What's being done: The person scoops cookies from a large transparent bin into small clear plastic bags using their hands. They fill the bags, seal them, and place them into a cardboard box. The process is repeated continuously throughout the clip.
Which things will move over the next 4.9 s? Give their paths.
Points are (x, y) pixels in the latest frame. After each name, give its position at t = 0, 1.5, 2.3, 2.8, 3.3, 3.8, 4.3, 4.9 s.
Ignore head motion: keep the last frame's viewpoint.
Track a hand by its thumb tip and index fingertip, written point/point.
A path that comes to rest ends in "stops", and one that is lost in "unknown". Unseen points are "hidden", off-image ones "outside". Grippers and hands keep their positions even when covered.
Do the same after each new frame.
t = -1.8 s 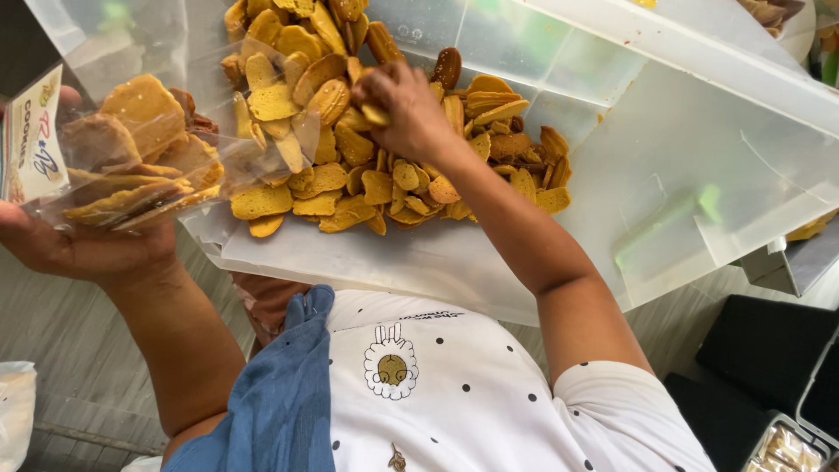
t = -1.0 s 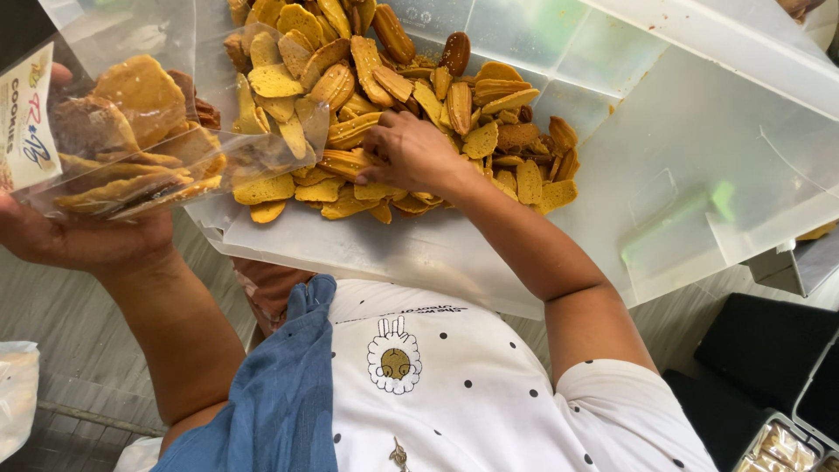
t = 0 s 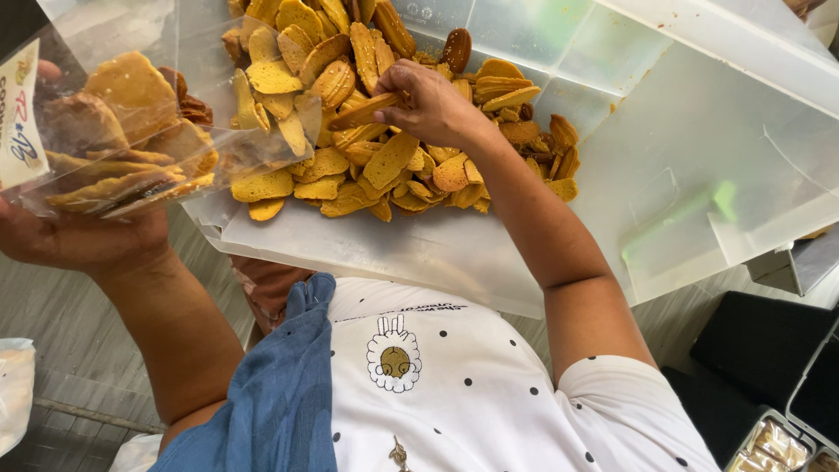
filled clear cookie bag: (121, 131) (130, 131) (184, 120) (203, 116) (317, 152) (324, 149) (209, 142) (205, 134)
handful of ridged cookies: (364, 111) (347, 58) (331, 97) (436, 28) (338, 161) (318, 153) hidden hidden
left hand: outside/(31, 96) outside/(35, 97) (7, 181)/(41, 91) (64, 166)/(68, 75) (206, 199)/(190, 68) (219, 188)/(210, 67) (27, 184)/(92, 70) (11, 185)/(55, 60)
right hand: (379, 117)/(383, 99) (367, 73)/(370, 55) (357, 109)/(339, 70) (454, 65)/(456, 6) (376, 180)/(343, 111) (362, 150)/(336, 121) (427, 34)/(416, 25) (464, 111)/(444, 66)

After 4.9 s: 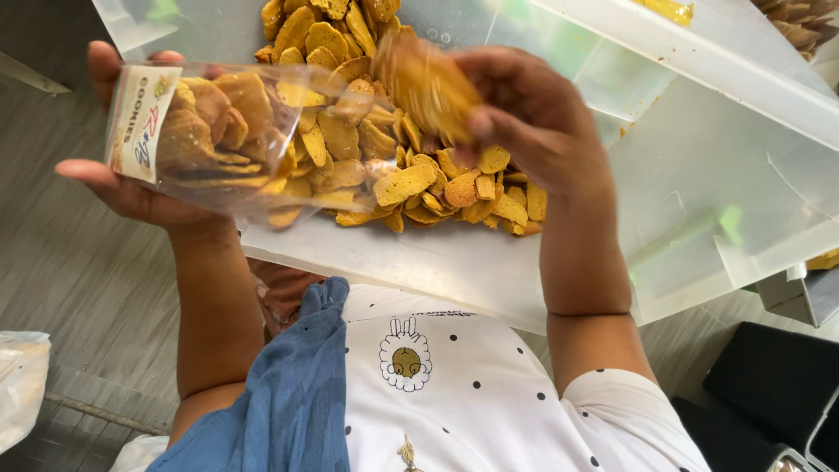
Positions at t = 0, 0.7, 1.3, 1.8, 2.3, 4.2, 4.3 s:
filled clear cookie bag: (236, 138) (332, 190) (328, 112) (509, 183) outside hidden hidden
handful of ridged cookies: (426, 89) (344, 166) hidden hidden hidden hidden hidden
left hand: (64, 176)/(111, 68) (231, 283)/(179, 132) (202, 125)/(280, 79) (382, 115)/(482, 134) (382, 107)/(435, 120) (410, 139)/(408, 117) (409, 149)/(402, 127)
right hand: (478, 119)/(460, 78) (397, 165)/(377, 155) (465, 257)/(454, 158) (545, 198)/(560, 187) outside unknown

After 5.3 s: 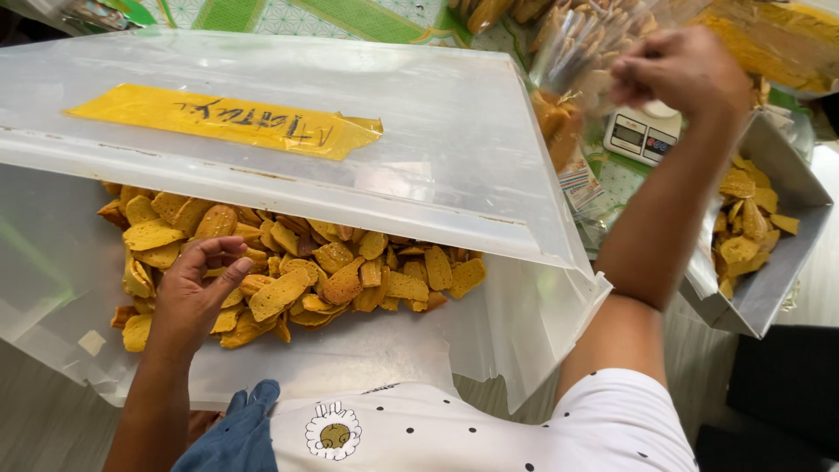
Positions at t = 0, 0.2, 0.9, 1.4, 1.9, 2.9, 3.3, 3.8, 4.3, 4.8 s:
filled clear cookie bag: (566, 111) (552, 50) (596, 86) stops
clear labelled cookie bag: (579, 190) (579, 190) (564, 172) (714, 216) (298, 285) (263, 283) (257, 303) (267, 295) (243, 265) (262, 271)
left hand: (244, 264)/(238, 244) (243, 262)/(238, 241) (247, 258)/(245, 237) (226, 269)/(227, 247) (255, 266)/(268, 250) (216, 235)/(241, 262) (223, 293)/(253, 282) (236, 282)/(256, 274) (237, 262)/(213, 264) (253, 266)/(250, 267)
right hand: (629, 61)/(628, 65) (601, 13)/(594, 20) (560, 177)/(579, 169) (716, 218)/(733, 217) (346, 272)/(353, 245) (226, 229)/(245, 233) (227, 249)/(264, 250) (232, 251)/(267, 251) (223, 265)/(249, 230) (279, 253)/(289, 234)

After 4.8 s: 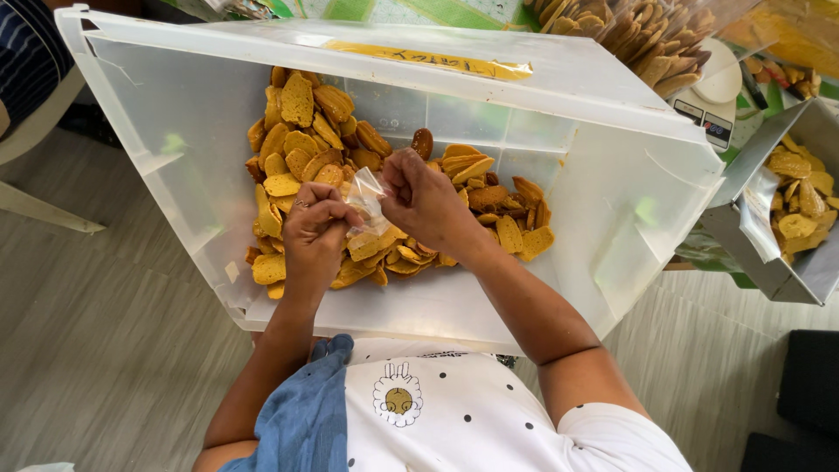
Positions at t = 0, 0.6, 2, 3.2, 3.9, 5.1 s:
clear labelled cookie bag: (367, 212) (362, 178) (394, 207) (394, 241) (387, 239) (254, 195)
left hand: (355, 212)/(356, 210) (335, 205)/(338, 164) (334, 196)/(298, 155) (308, 189)/(340, 179) (310, 220)/(331, 170) (157, 207)/(204, 180)
right hand: (380, 200)/(389, 184) (399, 198)/(385, 181) (359, 205)/(340, 195) (355, 246)/(339, 222) (352, 238)/(326, 241) (404, 192)/(406, 173)

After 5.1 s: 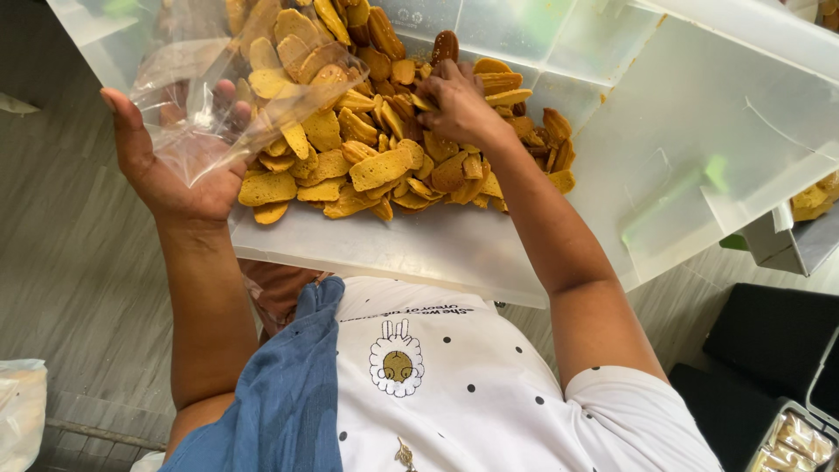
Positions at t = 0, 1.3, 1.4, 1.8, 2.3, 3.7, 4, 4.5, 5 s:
clear labelled cookie bag: (236, 98) (253, 93) (254, 93) (254, 93) (250, 92) (255, 92) (251, 96) (246, 95) (238, 95)
stack of yellow cookies: (425, 100) (425, 108) (420, 109) (424, 110) (481, 88) (461, 95) (457, 105) (421, 86) (386, 29)
left hand: (99, 101)/(165, 67) (123, 102)/(187, 69) (123, 101)/(187, 68) (121, 104)/(193, 72) (116, 101)/(189, 74) (124, 103)/(190, 87) (121, 106)/(190, 87) (114, 110)/(183, 92) (107, 108)/(178, 90)
right hand: (416, 114)/(420, 90) (424, 111)/(438, 104) (418, 116)/(432, 106) (422, 126)/(435, 97) (488, 112)/(481, 86) (461, 104)/(476, 85) (454, 112)/(471, 93) (414, 109)/(429, 83) (379, 50)/(393, 20)

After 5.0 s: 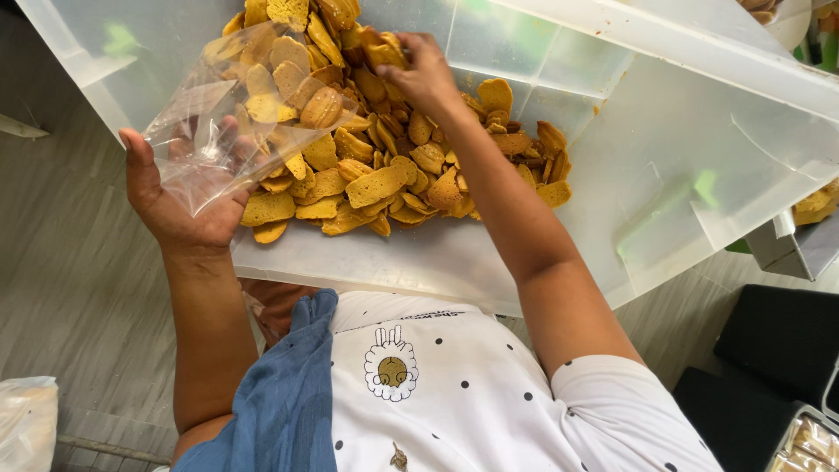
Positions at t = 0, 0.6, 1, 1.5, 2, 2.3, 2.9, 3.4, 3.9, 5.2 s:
clear labelled cookie bag: (243, 121) (242, 122) (244, 122) (250, 125) (250, 122) (257, 126) (262, 130) (274, 127) (305, 144) (390, 161)
stack of yellow cookies: (384, 52) (411, 51) (380, 72) (375, 72) (381, 67) (375, 64) (383, 73) (409, 82) (395, 118) (360, 178)
left hand: (120, 138)/(186, 118) (120, 139)/(190, 116) (124, 140)/(191, 120) (125, 139)/(196, 117) (128, 139)/(202, 110) (132, 139)/(205, 112) (138, 137)/(196, 108) (156, 133)/(206, 100) (184, 145)/(220, 92) (271, 171)/(294, 97)
right hand: (378, 72)/(391, 44) (403, 45)/(407, 35) (373, 88)/(397, 56) (375, 89)/(394, 61) (384, 72)/(394, 56) (367, 74)/(392, 37) (375, 104)/(379, 36) (412, 100)/(412, 40) (400, 133)/(375, 82) (379, 145)/(360, 132)

